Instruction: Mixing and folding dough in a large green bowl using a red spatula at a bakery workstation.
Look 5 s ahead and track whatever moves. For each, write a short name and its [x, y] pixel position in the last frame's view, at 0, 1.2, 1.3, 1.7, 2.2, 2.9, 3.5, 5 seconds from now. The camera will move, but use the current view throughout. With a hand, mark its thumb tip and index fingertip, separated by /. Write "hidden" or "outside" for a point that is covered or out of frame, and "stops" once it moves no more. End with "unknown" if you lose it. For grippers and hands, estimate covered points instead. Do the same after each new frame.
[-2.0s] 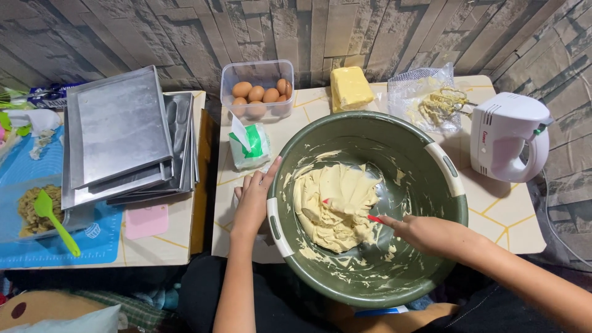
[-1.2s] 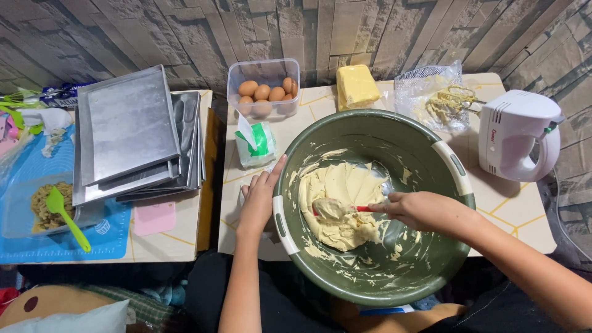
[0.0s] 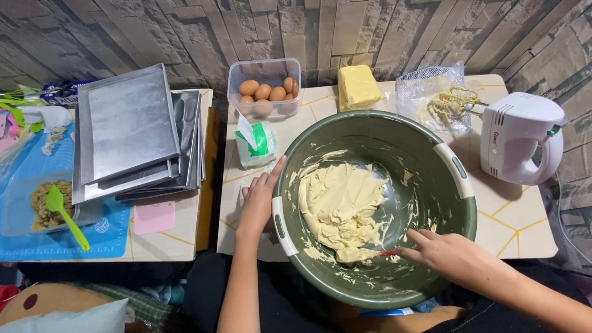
red spatula: [379, 253] [346, 180] [354, 176] [387, 178] [366, 197] [360, 179] [380, 212] [390, 199]
left hand: [261, 197]/[283, 157] [271, 195]/[282, 158] [271, 195]/[283, 158] [260, 197]/[283, 159] [259, 196]/[283, 158] [272, 194]/[282, 158] [271, 194]/[281, 159] [260, 198]/[283, 158]
right hand: [431, 254]/[398, 246] [374, 190]/[372, 184] [381, 188]/[381, 182] [423, 193]/[411, 183] [388, 214]/[379, 198] [385, 192]/[374, 180] [421, 227]/[406, 212] [454, 218]/[414, 199]

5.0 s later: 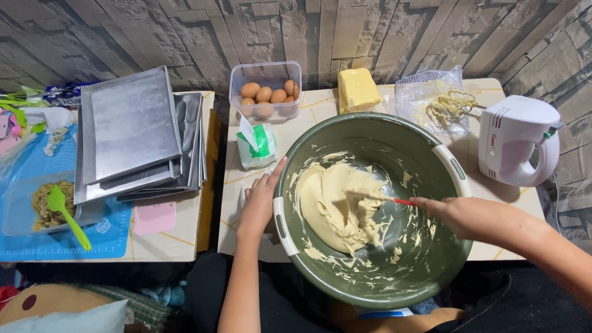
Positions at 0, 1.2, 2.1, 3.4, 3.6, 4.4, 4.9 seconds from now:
red spatula: [390, 199] [340, 207] [374, 171] [407, 207] [416, 183] [347, 193] [394, 223]
left hand: [262, 197]/[284, 158] [272, 191]/[283, 158] [271, 192]/[283, 159] [261, 196]/[284, 158] [262, 196]/[284, 158] [273, 192]/[282, 159] [258, 198]/[283, 158]
right hand: [454, 218]/[414, 199] [369, 218]/[354, 207] [398, 182]/[389, 173] [459, 227]/[428, 205] [463, 196]/[437, 179] [384, 212]/[362, 197] [463, 246]/[417, 222]

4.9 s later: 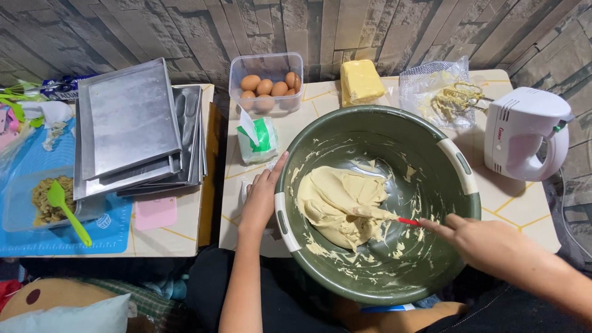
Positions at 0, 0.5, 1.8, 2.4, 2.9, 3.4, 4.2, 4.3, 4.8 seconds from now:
red spatula: [398, 219] [415, 239] [347, 185] [390, 183] [356, 188] [394, 225] [358, 194] [361, 200] [410, 229]
left hand: [260, 194]/[285, 153] [261, 194]/[286, 153] [274, 191]/[285, 154] [266, 191]/[286, 153] [264, 193]/[286, 153] [264, 192]/[286, 153] [278, 190]/[284, 155] [278, 190]/[284, 155] [264, 192]/[285, 154]
right hand: [469, 242]/[422, 218] [452, 234]/[448, 239] [377, 199]/[367, 184] [431, 206]/[419, 195] [386, 209]/[373, 190] [447, 236]/[420, 223] [399, 217]/[377, 199] [397, 223]/[380, 204] [459, 253]/[433, 232]

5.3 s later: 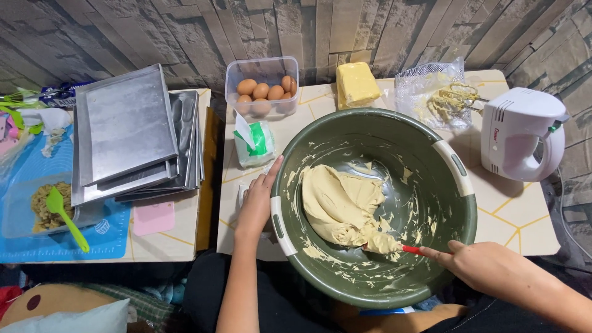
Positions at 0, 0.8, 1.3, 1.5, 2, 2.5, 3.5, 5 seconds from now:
red spatula: [403, 248] [354, 240] [340, 210] [341, 203] [364, 191] [390, 192] [392, 233] [339, 198]
right hand: [467, 262]/[422, 247] [413, 255]/[367, 237] [371, 224]/[354, 204] [371, 215]/[359, 197] [401, 204]/[395, 199] [441, 206]/[423, 205] [448, 252]/[416, 229] [378, 211]/[355, 197]

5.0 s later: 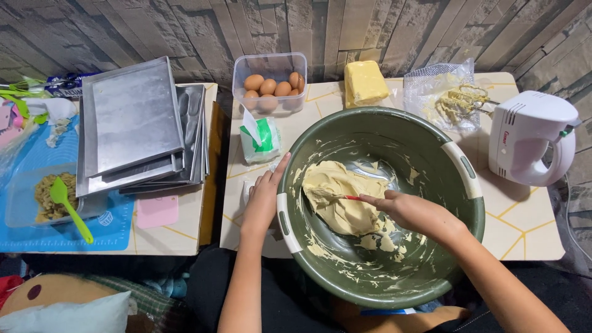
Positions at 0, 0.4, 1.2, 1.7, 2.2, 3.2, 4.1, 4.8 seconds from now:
red spatula: [346, 197] [353, 184] [387, 172] [365, 202] [425, 233] [405, 213] [374, 179] [425, 193]
large green bowl: [380, 207] [381, 206] [380, 207] [380, 207] [380, 208] [379, 207] [381, 195] [380, 196]
left hand: [276, 192]/[286, 155] [275, 192]/[286, 155] [263, 195]/[287, 154] [277, 191]/[286, 156] [267, 194]/[286, 155] [265, 196]/[287, 154] [282, 194]/[285, 155] [280, 198]/[284, 156]
right hand: [385, 211]/[362, 197] [384, 193]/[372, 187] [431, 193]/[415, 181] [400, 233]/[385, 210] [482, 260]/[456, 229] [437, 236]/[439, 224] [391, 193]/[391, 193] [472, 220]/[457, 190]

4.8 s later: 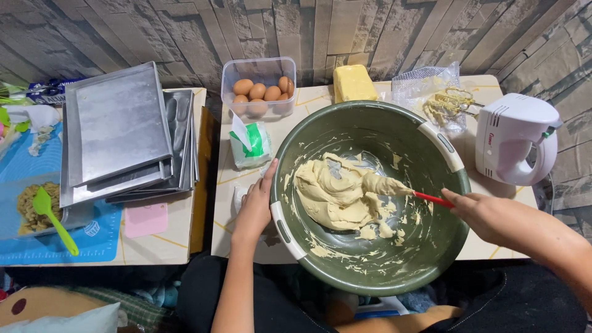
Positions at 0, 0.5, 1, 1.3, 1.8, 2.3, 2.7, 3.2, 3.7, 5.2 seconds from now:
red spatula: [414, 193] [399, 182] [364, 167] [349, 181] [364, 206] [428, 212] [423, 215] [394, 195] [368, 180] [376, 217]
right hand: [460, 220]/[445, 191] [426, 196]/[423, 177] [389, 177]/[387, 173] [387, 208]/[367, 190] [421, 237]/[383, 213] [485, 237]/[467, 212] [455, 242]/[454, 216] [418, 214]/[419, 197] [393, 194]/[393, 186] [444, 258]/[407, 227]

